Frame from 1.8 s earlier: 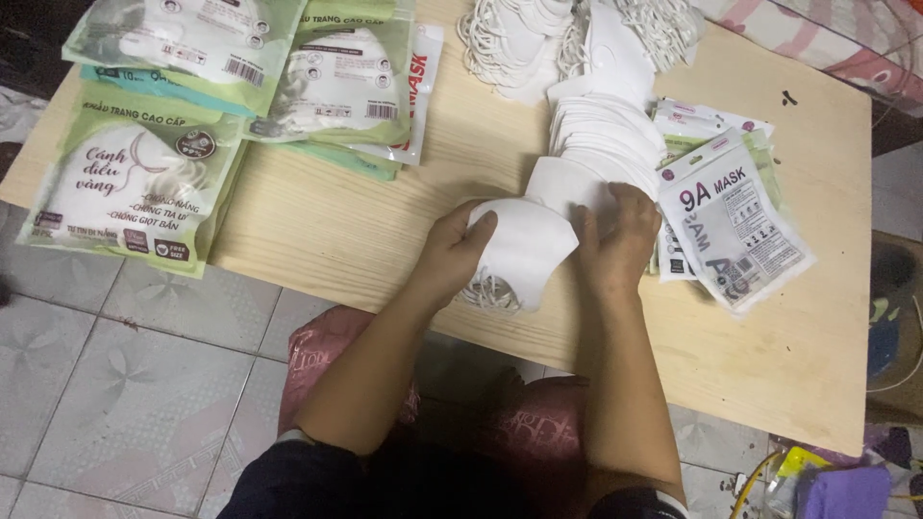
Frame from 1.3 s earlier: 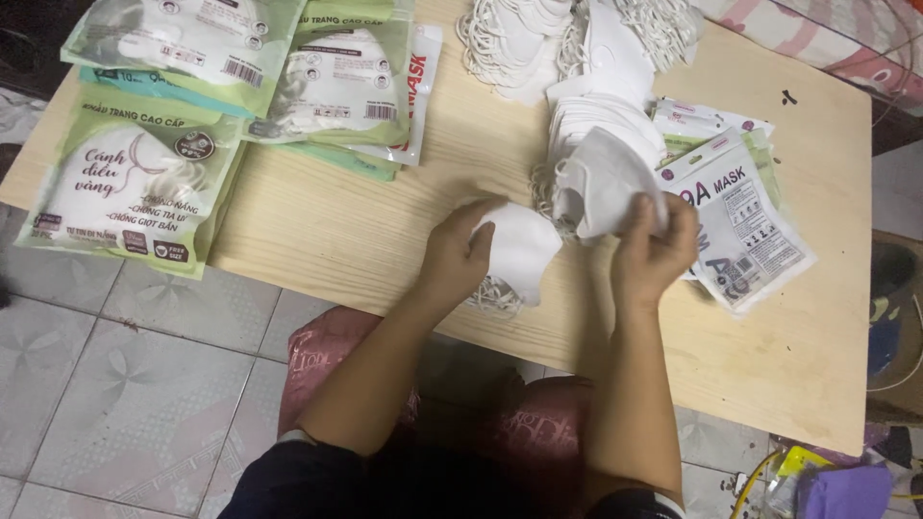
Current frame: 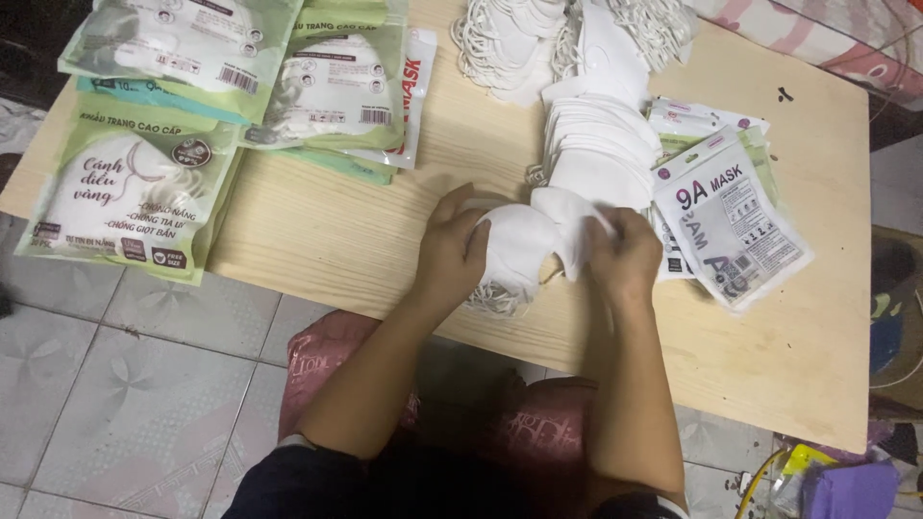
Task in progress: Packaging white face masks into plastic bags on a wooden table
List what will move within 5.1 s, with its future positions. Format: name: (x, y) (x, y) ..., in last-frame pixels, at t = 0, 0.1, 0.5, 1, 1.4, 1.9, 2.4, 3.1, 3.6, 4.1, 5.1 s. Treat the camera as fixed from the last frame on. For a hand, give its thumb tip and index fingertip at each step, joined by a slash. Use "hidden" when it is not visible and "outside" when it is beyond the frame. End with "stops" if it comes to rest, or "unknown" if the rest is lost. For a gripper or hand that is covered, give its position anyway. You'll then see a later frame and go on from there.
stack of white face masks: (512, 255) (512, 252) (500, 253) (519, 262) (503, 229) (466, 194) (472, 202) (501, 234) (500, 243) (514, 264) (507, 239)
white face mask: (571, 223) (584, 214) (569, 245) (536, 251) hidden hidden hidden hidden hidden hidden hidden
white face mask: hidden hidden hidden hidden hidden hidden hidden (571, 210) (585, 242) (522, 269) hidden
white face mask: hidden hidden hidden hidden hidden hidden hidden hidden hidden (583, 203) (600, 214)
left hand: (484, 219)/(489, 212) (484, 214)/(493, 206) (480, 214)/(500, 202) (491, 218)/(518, 208) (446, 195)/(464, 178) (401, 177)/(415, 162) (417, 178)/(434, 165) (476, 217)/(491, 204) (482, 216)/(498, 205) (483, 227)/(507, 226) (474, 217)/(492, 202)
right hand: (592, 219)/(599, 216) (626, 212)/(629, 211) (607, 223)/(614, 220) (571, 232)/(575, 231) (571, 215)/(570, 211) (488, 262)/(519, 202) (575, 225)/(619, 187) (585, 214)/(606, 194) (636, 223)/(647, 221) (535, 239)/(548, 227) (621, 220)/(644, 216)

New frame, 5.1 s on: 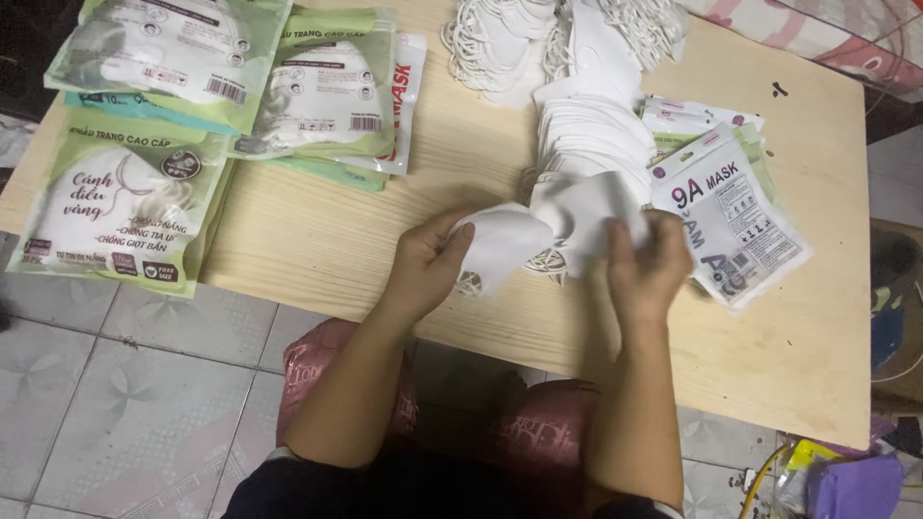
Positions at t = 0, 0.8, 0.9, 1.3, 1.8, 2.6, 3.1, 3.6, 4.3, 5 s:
stack of white face masks: (500, 245) (505, 286) (505, 285) (505, 273) (503, 270) (497, 267) (500, 262) (502, 260) (488, 254) (500, 265)
white face mask: (594, 216) (512, 290) (512, 290) hidden hidden hidden hidden hidden hidden hidden
white face mask: hidden (578, 212) (578, 212) (566, 215) (566, 215) (527, 264) hidden hidden hidden hidden
white face mask: hidden hidden hidden hidden hidden (581, 200) (581, 200) (571, 214) (545, 298) hidden
left hand: (466, 224)/(485, 208) (487, 251)/(502, 236) (487, 250)/(502, 234) (485, 242)/(501, 225) (484, 239)/(497, 225) (474, 227)/(488, 214) (478, 231)/(492, 218) (478, 231)/(489, 216) (467, 221)/(484, 207) (484, 234)/(493, 218)
right hand: (616, 222)/(639, 218) (513, 262)/(521, 262) (513, 261)/(521, 261) (582, 228)/(604, 201) (584, 226)/(605, 206) (544, 245)/(558, 242) (557, 225)/(561, 224) (589, 224)/(610, 211) (567, 257)/(572, 248) (534, 220)/(540, 216)

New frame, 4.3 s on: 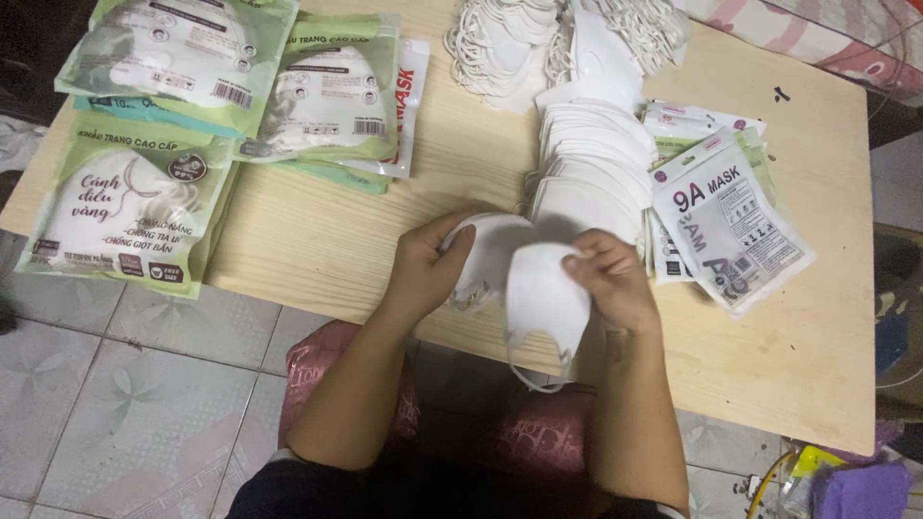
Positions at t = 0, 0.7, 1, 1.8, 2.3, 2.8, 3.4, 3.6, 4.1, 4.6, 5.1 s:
stack of white face masks: (487, 255) (500, 267) (502, 264) (487, 261) (499, 267) (504, 269) stops
white face mask: (584, 208) (584, 208) (570, 216) (578, 230) (513, 269) hidden hidden hidden hidden hidden hidden
white face mask: hidden hidden hidden hidden (582, 207) (566, 215) (564, 217) (565, 217) (603, 207) (524, 267) hidden
left hand: (467, 223)/(484, 209) (484, 236)/(493, 219) (483, 233)/(496, 215) (473, 227)/(483, 211) (482, 232)/(492, 214) (481, 234)/(496, 217) (482, 234)/(497, 215) (481, 232)/(495, 215) (478, 233)/(492, 216) (482, 237)/(493, 215) (486, 239)/(500, 216)
right hand: (567, 259)/(572, 250) (534, 221)/(540, 218) (588, 231)/(612, 204) (609, 227)/(622, 223) (521, 252)/(533, 247) (589, 225)/(611, 197) (599, 218)/(605, 222) (602, 217)/(607, 218) (638, 218)/(646, 217) (534, 253)/(543, 248) (581, 211)/(597, 202)

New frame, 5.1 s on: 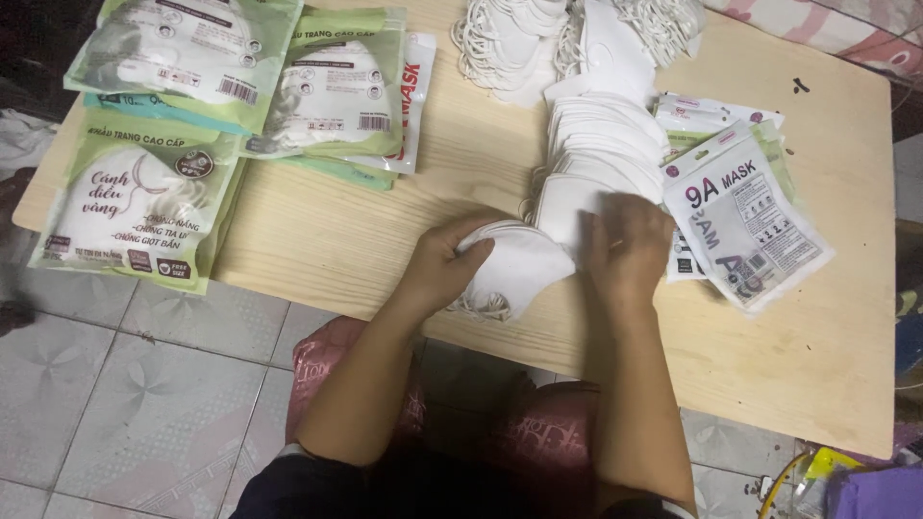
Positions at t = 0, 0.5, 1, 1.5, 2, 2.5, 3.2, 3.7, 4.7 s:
stack of white face masks: (513, 267) (512, 266) (512, 265) (491, 262) (512, 263) (512, 266) (510, 263) (497, 261) (500, 251)
white face mask: (571, 209) (574, 214) (579, 215) (560, 252) hidden hidden hidden hidden hidden
white face mask: hidden hidden hidden hidden (583, 200) (576, 216) (520, 258) hidden hidden
left hand: (493, 235)/(507, 212) (492, 234)/(506, 215) (491, 236)/(501, 215) (485, 228)/(491, 207) (491, 235)/(496, 210) (490, 235)/(499, 211) (496, 230)/(493, 207) (484, 221)/(479, 195) (460, 190)/(472, 214)
right hand: (590, 207)/(606, 199) (598, 222)/(618, 206) (612, 212)/(619, 204) (590, 221)/(591, 216) (565, 221)/(572, 213) (610, 214)/(618, 214) (551, 237)/(555, 221) (537, 262)/(531, 232) (472, 284)/(518, 221)

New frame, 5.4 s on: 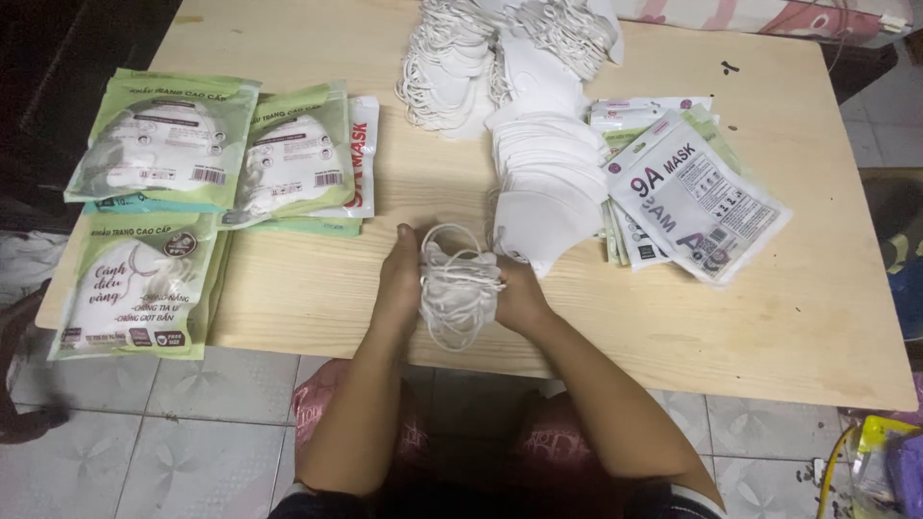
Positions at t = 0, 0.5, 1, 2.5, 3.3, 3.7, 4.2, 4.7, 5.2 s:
stack of white face masks: (460, 285) (463, 276) (476, 285) (448, 302) stops
left hand: (404, 222)/(427, 228) (445, 249)/(446, 241) (478, 283)/(481, 264) (416, 228)/(463, 251) (422, 230)/(474, 247) (422, 228)/(453, 246) (423, 227)/(454, 243) stops
right hand: (459, 296)/(467, 268) (501, 253)/(489, 228) (485, 284)/(489, 254) (472, 307)/(466, 270) (472, 297)/(461, 266) (474, 307)/(467, 283) (472, 294)/(456, 283) (481, 292)/(473, 262) (464, 312)/(463, 279)

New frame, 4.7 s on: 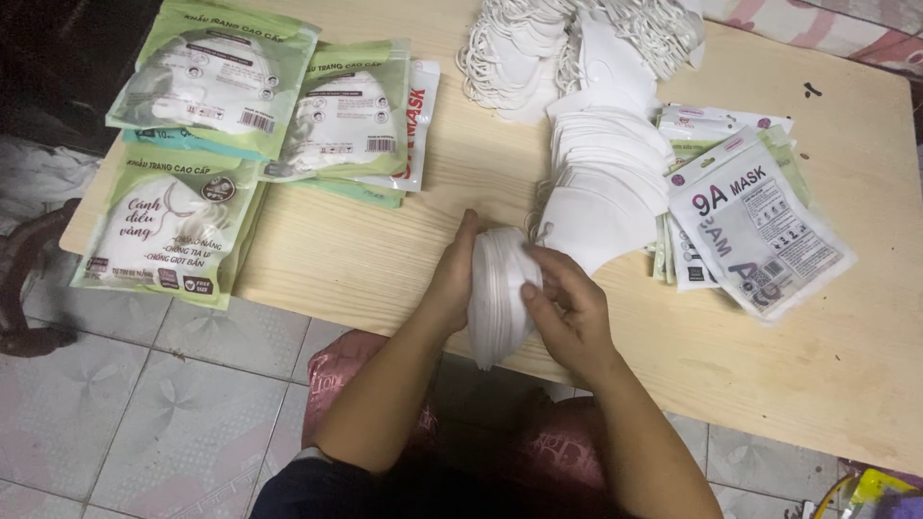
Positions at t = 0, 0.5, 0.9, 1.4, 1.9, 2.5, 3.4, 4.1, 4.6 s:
stack of white face masks: (500, 294) (500, 294) (499, 294) (499, 294) (500, 294) (500, 293) (510, 293) (562, 285) (566, 322)
left hand: (483, 205)/(503, 223) (479, 203)/(502, 223) (479, 201)/(506, 225) (477, 205)/(504, 230) (471, 205)/(500, 230) (473, 208)/(501, 230) (495, 232)/(495, 225) (547, 318)/(545, 273) (551, 349)/(554, 319)
right hand: (531, 287)/(527, 254) (509, 305)/(514, 270) (528, 288)/(518, 261) (523, 289)/(519, 254) (515, 300)/(516, 268) (509, 302)/(511, 267) (518, 297)/(533, 247) (567, 320)/(588, 270) (571, 347)/(570, 318)

